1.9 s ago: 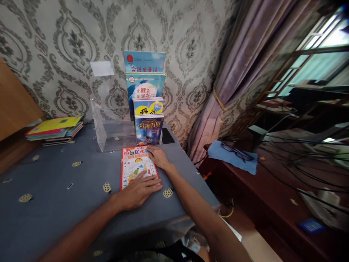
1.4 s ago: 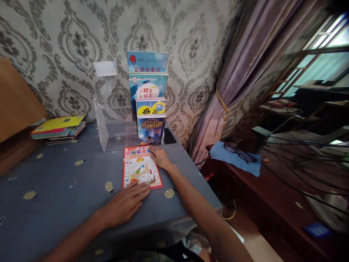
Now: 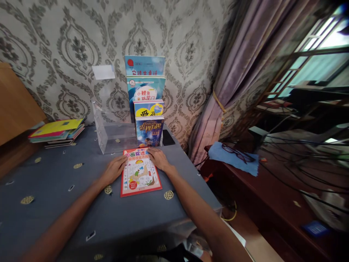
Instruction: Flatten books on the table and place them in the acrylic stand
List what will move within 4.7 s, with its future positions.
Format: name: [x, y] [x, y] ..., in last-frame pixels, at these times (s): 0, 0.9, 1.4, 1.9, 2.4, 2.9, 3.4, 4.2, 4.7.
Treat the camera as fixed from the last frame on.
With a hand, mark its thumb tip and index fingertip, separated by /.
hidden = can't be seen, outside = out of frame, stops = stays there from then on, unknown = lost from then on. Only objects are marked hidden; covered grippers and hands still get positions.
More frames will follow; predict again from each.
red-bordered picture book: [140, 171] [140, 172] [137, 178] [134, 207] [131, 225] [131, 228] [124, 231] [124, 196] [122, 172]
left hand: [126, 163]/[129, 159] [137, 157]/[139, 152] [126, 165]/[126, 159] [121, 187]/[121, 178] [116, 200]/[117, 187] [113, 199]/[114, 187] [107, 207]/[109, 196] [103, 176]/[109, 175] [105, 165]/[109, 166]
right hand: [149, 155]/[145, 151] [148, 155]/[145, 151] [144, 162]/[144, 154] [141, 185]/[143, 172] [147, 207]/[143, 193] [149, 211]/[143, 196] [151, 222]/[156, 199] [143, 183]/[141, 180] [139, 162]/[137, 159]

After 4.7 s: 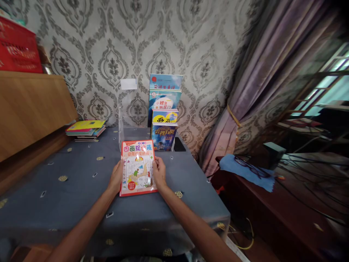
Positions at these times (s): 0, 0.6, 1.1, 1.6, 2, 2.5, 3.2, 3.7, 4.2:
red-bordered picture book: [138, 167] [136, 155] [135, 149] [135, 144] [134, 140] [133, 132] [127, 122] [125, 120] [128, 111]
left hand: [125, 159]/[127, 161] [123, 148]/[127, 150] [123, 143]/[126, 146] [122, 139]/[124, 144] [121, 136]/[123, 141] [120, 129]/[122, 132] [115, 123]/[118, 126] [113, 118]/[117, 119] [114, 110]/[117, 112]
right hand: [153, 161]/[151, 158] [149, 155]/[147, 156] [147, 150]/[145, 150] [147, 144]/[144, 144] [146, 141]/[143, 143] [146, 135]/[143, 136] [148, 126]/[144, 122] [148, 124]/[144, 118] [149, 116]/[144, 114]

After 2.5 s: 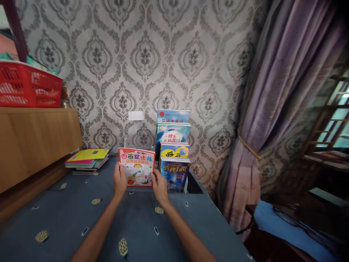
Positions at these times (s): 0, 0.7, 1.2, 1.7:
red-bordered picture book: [137, 168] [132, 158] [130, 156] [133, 147]
left hand: [122, 165]/[125, 168] [118, 159]/[120, 162] [116, 156]/[120, 155] [118, 146]/[122, 147]
right hand: [152, 173]/[148, 173] [155, 164]/[150, 159] [156, 162]/[151, 154] [156, 152]/[151, 150]

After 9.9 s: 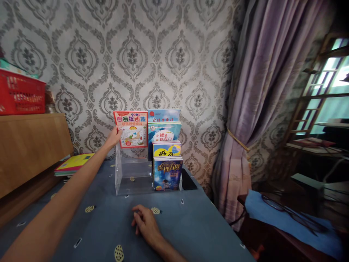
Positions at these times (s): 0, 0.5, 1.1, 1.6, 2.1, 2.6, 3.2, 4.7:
left hand: [121, 130]/[121, 129] [121, 127]/[121, 127] [123, 131]/[124, 131] [122, 132]/[123, 133] [122, 133]/[123, 134] [121, 132]/[122, 134] [96, 164]/[94, 162] [86, 171]/[87, 165]

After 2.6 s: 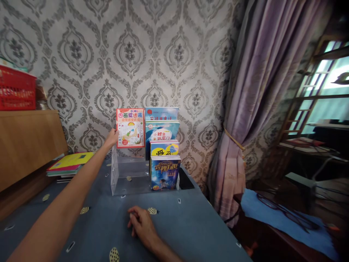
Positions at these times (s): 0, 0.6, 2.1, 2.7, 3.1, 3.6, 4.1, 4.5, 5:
yellow book: [71, 160] [73, 161] [73, 162] [71, 165] [69, 178] [69, 205] [71, 205] [72, 209] [74, 217]
left hand: [118, 131]/[119, 133] [91, 163]/[89, 161] [81, 170]/[81, 165] [77, 175]/[78, 170] [70, 196]/[74, 187] [73, 211]/[75, 207] [64, 198]/[60, 194] [63, 201]/[59, 197] [63, 208]/[60, 202]

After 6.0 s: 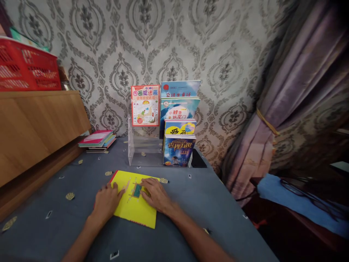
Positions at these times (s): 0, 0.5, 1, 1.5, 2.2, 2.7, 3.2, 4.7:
yellow book: [133, 196] [148, 196] [150, 195] [151, 196] [151, 196] [150, 196] [151, 197] [150, 199]
left hand: [122, 189]/[115, 187] [136, 185]/[134, 187] [142, 180]/[146, 177] stops
right hand: [141, 192]/[138, 186] [141, 195]/[138, 189] [142, 193]/[141, 180] [153, 185]/[155, 175] [153, 185]/[155, 175] [152, 185]/[155, 175] [158, 187]/[162, 176] [168, 216]/[167, 197]

